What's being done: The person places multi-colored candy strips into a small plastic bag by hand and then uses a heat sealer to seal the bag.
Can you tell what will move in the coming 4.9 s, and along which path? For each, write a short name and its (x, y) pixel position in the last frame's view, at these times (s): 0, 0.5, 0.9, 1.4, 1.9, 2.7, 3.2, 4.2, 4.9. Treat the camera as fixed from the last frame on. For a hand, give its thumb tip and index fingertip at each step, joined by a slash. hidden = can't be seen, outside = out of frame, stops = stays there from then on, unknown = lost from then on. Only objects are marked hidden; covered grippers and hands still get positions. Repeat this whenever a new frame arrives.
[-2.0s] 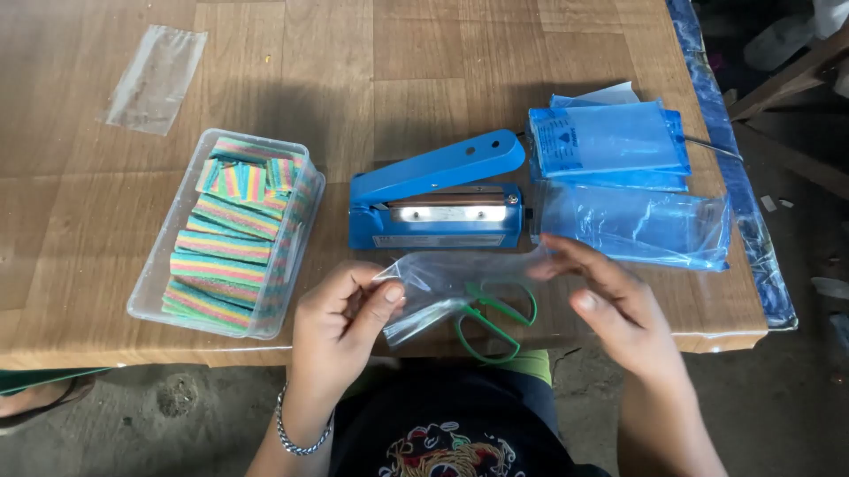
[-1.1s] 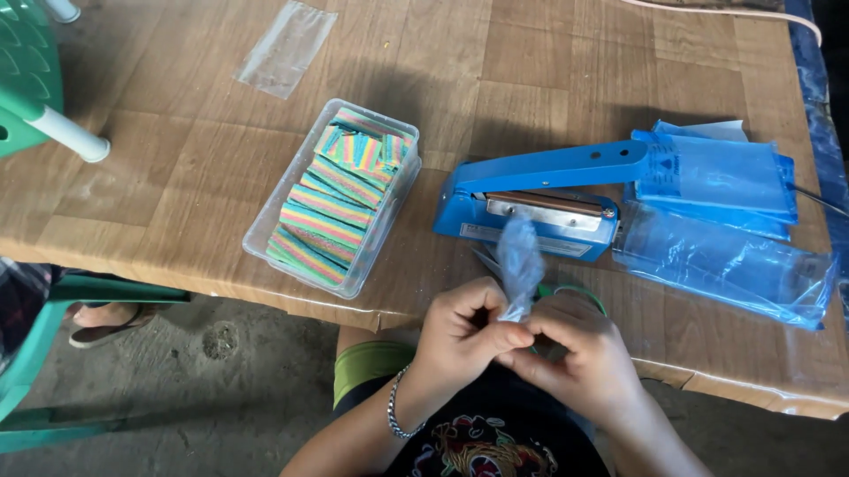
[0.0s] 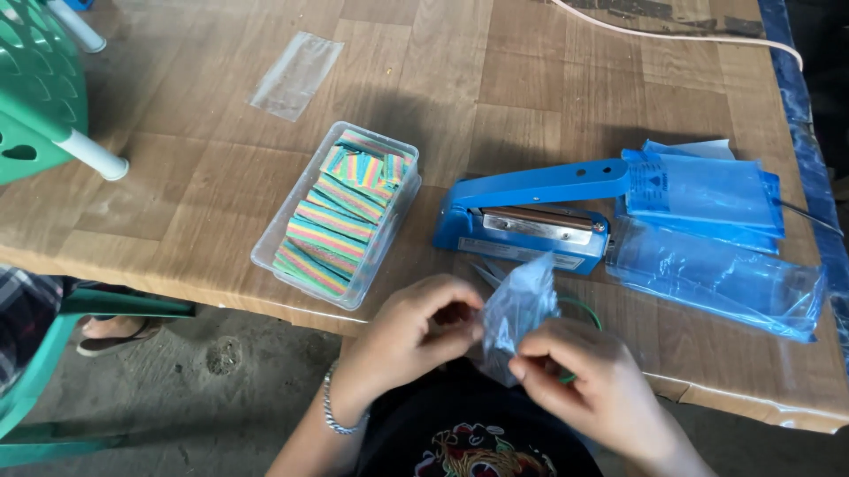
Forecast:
clear plastic bag: (517, 315) (504, 281) (623, 290) (472, 284) (468, 276) (464, 278) (470, 275) (518, 254) (525, 242)
small rainbow candy strip pieces: hidden hidden hidden (392, 234) (334, 201) hidden hidden (447, 290) (455, 286)
left hand: (481, 332)/(481, 315) (358, 188)/(375, 145) (353, 178)/(359, 155) (383, 242)/(376, 237) (332, 207)/(318, 198) (354, 180)/(360, 165) (368, 198)/(369, 174) (448, 297)/(437, 304) (452, 305)/(452, 279)
right hand: (513, 364)/(527, 369) (538, 299)/(538, 295) (672, 294)/(678, 281) (492, 294)/(485, 284) (486, 296)/(482, 273) (483, 299)/(476, 288) (490, 285)/(482, 272) (465, 300)/(462, 299) (461, 307)/(455, 288)

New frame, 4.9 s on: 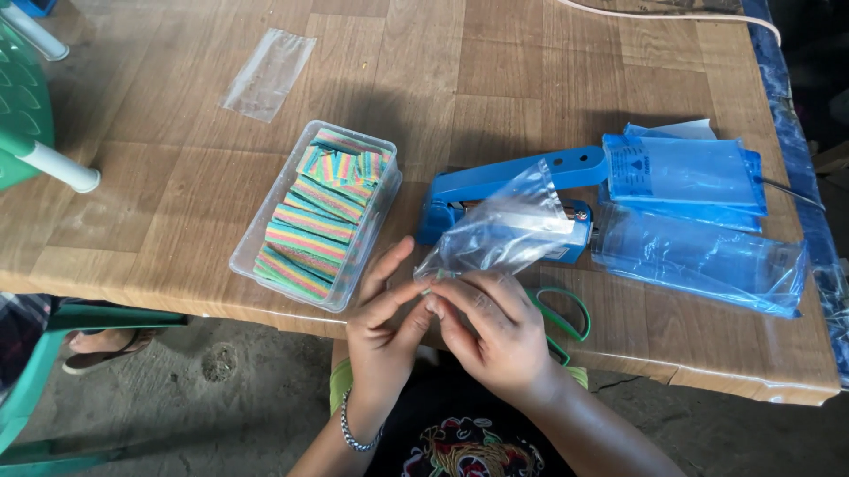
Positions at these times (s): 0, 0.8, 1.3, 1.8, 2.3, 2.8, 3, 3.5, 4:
clear plastic bag: (501, 232) (507, 303) (532, 300) (509, 310) (499, 316) (482, 307) (488, 306) (509, 284) (498, 282)
small rainbow candy strip pieces: (434, 281) (460, 280) (485, 284) (495, 315) (488, 307) (483, 288) (485, 289) (513, 257) (499, 272)
left hand: (433, 300)/(431, 274) (444, 286)/(455, 281) (468, 287)/(479, 283) (474, 309)/(481, 305) (476, 296)/(485, 294) (491, 308)/(474, 283) (475, 300)/(453, 282) (510, 250)/(499, 245) (476, 262)/(486, 264)
right hand: (441, 302)/(433, 283) (430, 328)/(424, 298) (452, 331)/(444, 299) (625, 330)/(550, 256) (525, 329)/(533, 255) (501, 317)/(500, 277) (505, 317)/(505, 261) (555, 306)/(507, 254) (512, 312)/(508, 253)

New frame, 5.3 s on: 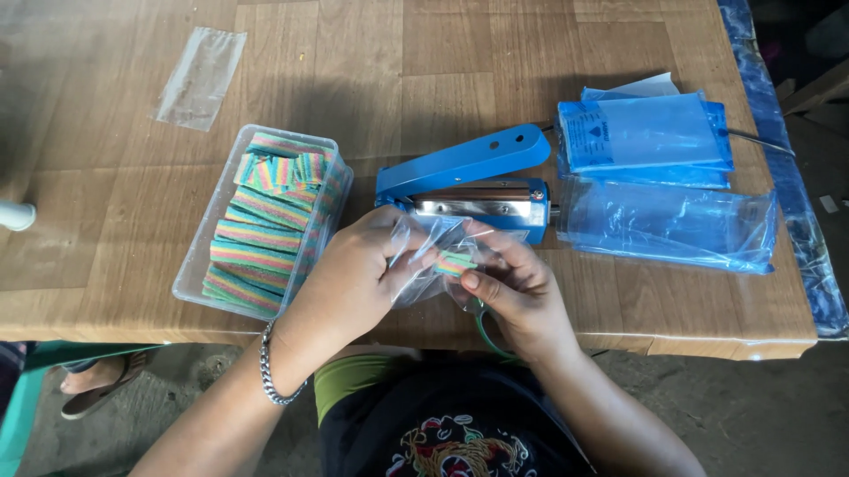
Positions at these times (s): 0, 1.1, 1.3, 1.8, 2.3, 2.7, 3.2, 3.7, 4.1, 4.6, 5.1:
clear plastic bag: (438, 262) (441, 267) (440, 271) (443, 278) (452, 263) (493, 257) (513, 251) (448, 261) (416, 256) (430, 262) (428, 267)
small rainbow candy strip pieces: (454, 264) (460, 269) (458, 276) (460, 276) (469, 273) (507, 262) (535, 249) (460, 259) (436, 256) (441, 267) (445, 273)
left hand: (430, 249)/(436, 246) (437, 265)/(446, 251) (438, 267)/(444, 257) (436, 283)/(449, 260) (437, 274)/(443, 243) (477, 267)/(486, 239) (518, 260)/(519, 227) (440, 268)/(442, 233) (414, 269)/(411, 238) (421, 269)/(412, 257) (425, 274)/(419, 264)
right hand: (464, 279)/(470, 229) (458, 284)/(466, 231) (453, 290)/(458, 238) (458, 290)/(457, 237) (487, 283)/(472, 242) (522, 260)/(501, 231) (555, 250)/(530, 241) (484, 262)/(471, 210) (456, 256)/(446, 202) (461, 261)/(454, 206) (459, 272)/(459, 203)

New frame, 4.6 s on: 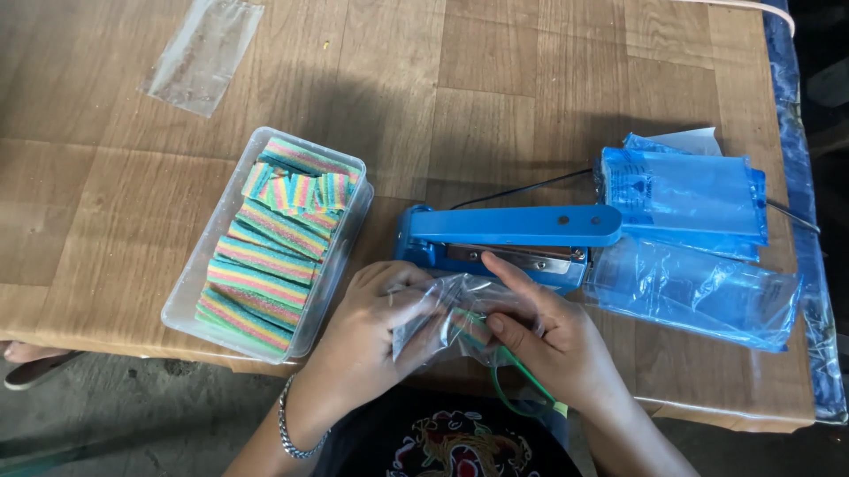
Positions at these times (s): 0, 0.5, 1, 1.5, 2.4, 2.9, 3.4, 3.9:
clear plastic bag: (458, 318) (452, 319) (446, 307) (461, 313) (468, 311) (466, 318) (485, 322) (504, 332)
small rainbow candy strip pieces: (470, 325) (471, 328) (461, 303) (480, 309) (486, 306) (481, 312) (497, 321) hidden
left hand: (448, 327)/(441, 312) (448, 326)/(443, 315) (455, 313)/(446, 301) (461, 317)/(461, 306) (460, 308)/(466, 292) (475, 322)/(469, 304) (480, 319)/(494, 306) (492, 345)/(514, 315)
right hand: (491, 321)/(487, 255) (487, 331)/(491, 250) (493, 331)/(490, 255) (507, 326)/(496, 277) (510, 308)/(506, 284) (521, 325)/(503, 282) (520, 333)/(520, 276) (530, 334)/(534, 299)

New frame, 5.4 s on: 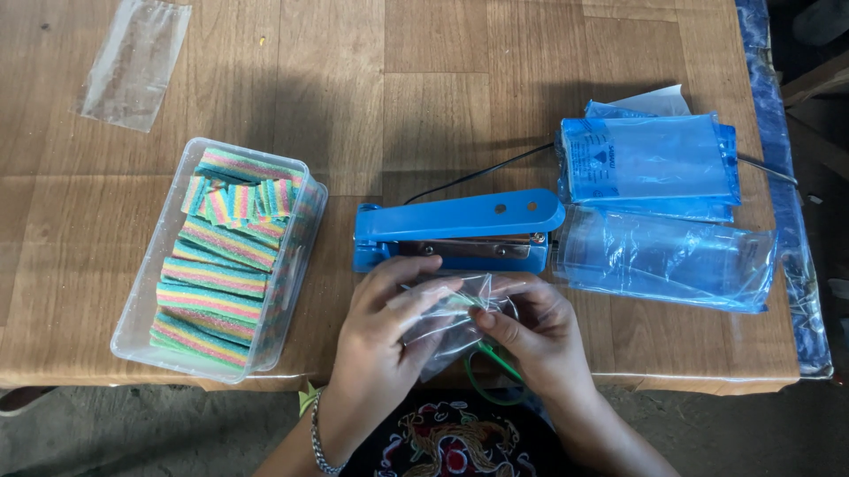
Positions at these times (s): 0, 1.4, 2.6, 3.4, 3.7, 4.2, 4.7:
clear plastic bag: (454, 318) (464, 335) (455, 352) (474, 322) (477, 321) (486, 327) (475, 321)
small rainbow candy strip pieces: (464, 302) (475, 318) (477, 330) (483, 315) stops
left hand: (448, 314)/(455, 282) (468, 349)/(455, 316) (451, 344)/(451, 326) (476, 318)/(471, 304) (477, 319)/(473, 304) (486, 348)/(463, 321) (475, 322)/(466, 308)
right hand: (480, 318)/(486, 297) (485, 326)/(470, 311) (474, 337)/(485, 324) (499, 326)/(505, 298) (500, 322)/(508, 298) (501, 321)/(515, 304) (500, 334)/(499, 293)

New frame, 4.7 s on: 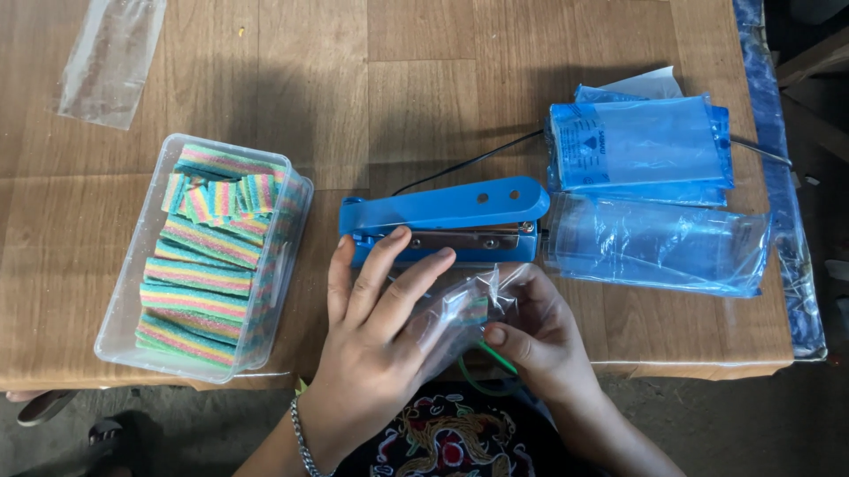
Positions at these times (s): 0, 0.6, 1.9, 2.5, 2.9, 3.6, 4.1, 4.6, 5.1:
clear plastic bag: (464, 315) (526, 331) (505, 290) (516, 298) (511, 299) (511, 295) (507, 317) (466, 288) (487, 317)
small rainbow candy strip pieces: (475, 311) (498, 332) (490, 298) (492, 307) (500, 316) (514, 324) (492, 347) (475, 322) (476, 351)
left hand: (464, 316)/(454, 303) (469, 350)/(465, 312) (458, 334)/(456, 299) (475, 322)/(469, 288) (479, 326)/(475, 312) (492, 327)/(487, 308) (462, 360)/(457, 343) (458, 317)/(442, 305) (462, 369)/(442, 344)
right hand: (491, 328)/(489, 286) (663, 346)/(529, 268) (491, 312)/(491, 294) (494, 322)/(480, 298) (501, 336)/(482, 266) (493, 341)/(473, 267) (490, 421)/(443, 258) (463, 340)/(429, 267) (488, 383)/(476, 236)

